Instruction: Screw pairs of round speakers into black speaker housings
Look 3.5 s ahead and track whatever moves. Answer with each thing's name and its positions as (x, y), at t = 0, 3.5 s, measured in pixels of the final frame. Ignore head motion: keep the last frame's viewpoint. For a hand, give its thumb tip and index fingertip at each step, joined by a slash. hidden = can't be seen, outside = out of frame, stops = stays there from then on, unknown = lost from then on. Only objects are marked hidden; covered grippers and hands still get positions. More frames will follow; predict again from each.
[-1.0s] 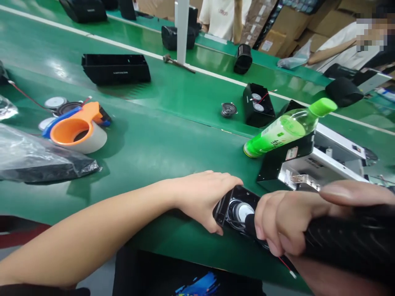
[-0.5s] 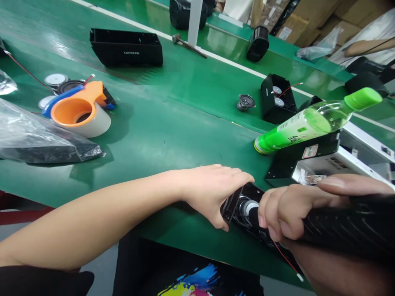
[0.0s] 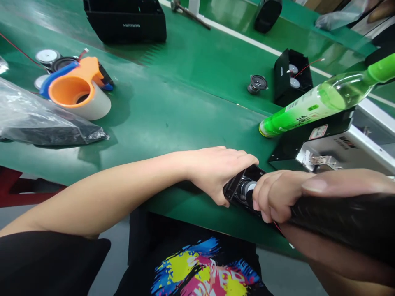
black housing with two speakers: (254, 196) (241, 61)
left hand: (226, 204)/(257, 174) (228, 74)/(212, 49)

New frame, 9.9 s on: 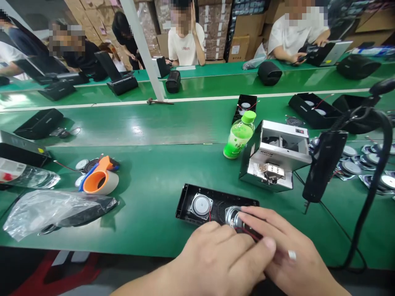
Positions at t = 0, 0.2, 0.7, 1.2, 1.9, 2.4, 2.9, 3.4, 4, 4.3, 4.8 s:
round silver speaker: (248, 219) (243, 216) (228, 210) stops
left hand: (240, 247)/(253, 234) (201, 210)/(212, 206) (201, 213)/(206, 205) (201, 215)/(206, 202) (203, 211)/(205, 202) (202, 213)/(205, 202) (202, 213)/(205, 203) (201, 216)/(205, 203) (202, 217)/(205, 203) (202, 218)/(205, 203) (199, 216)/(205, 203)

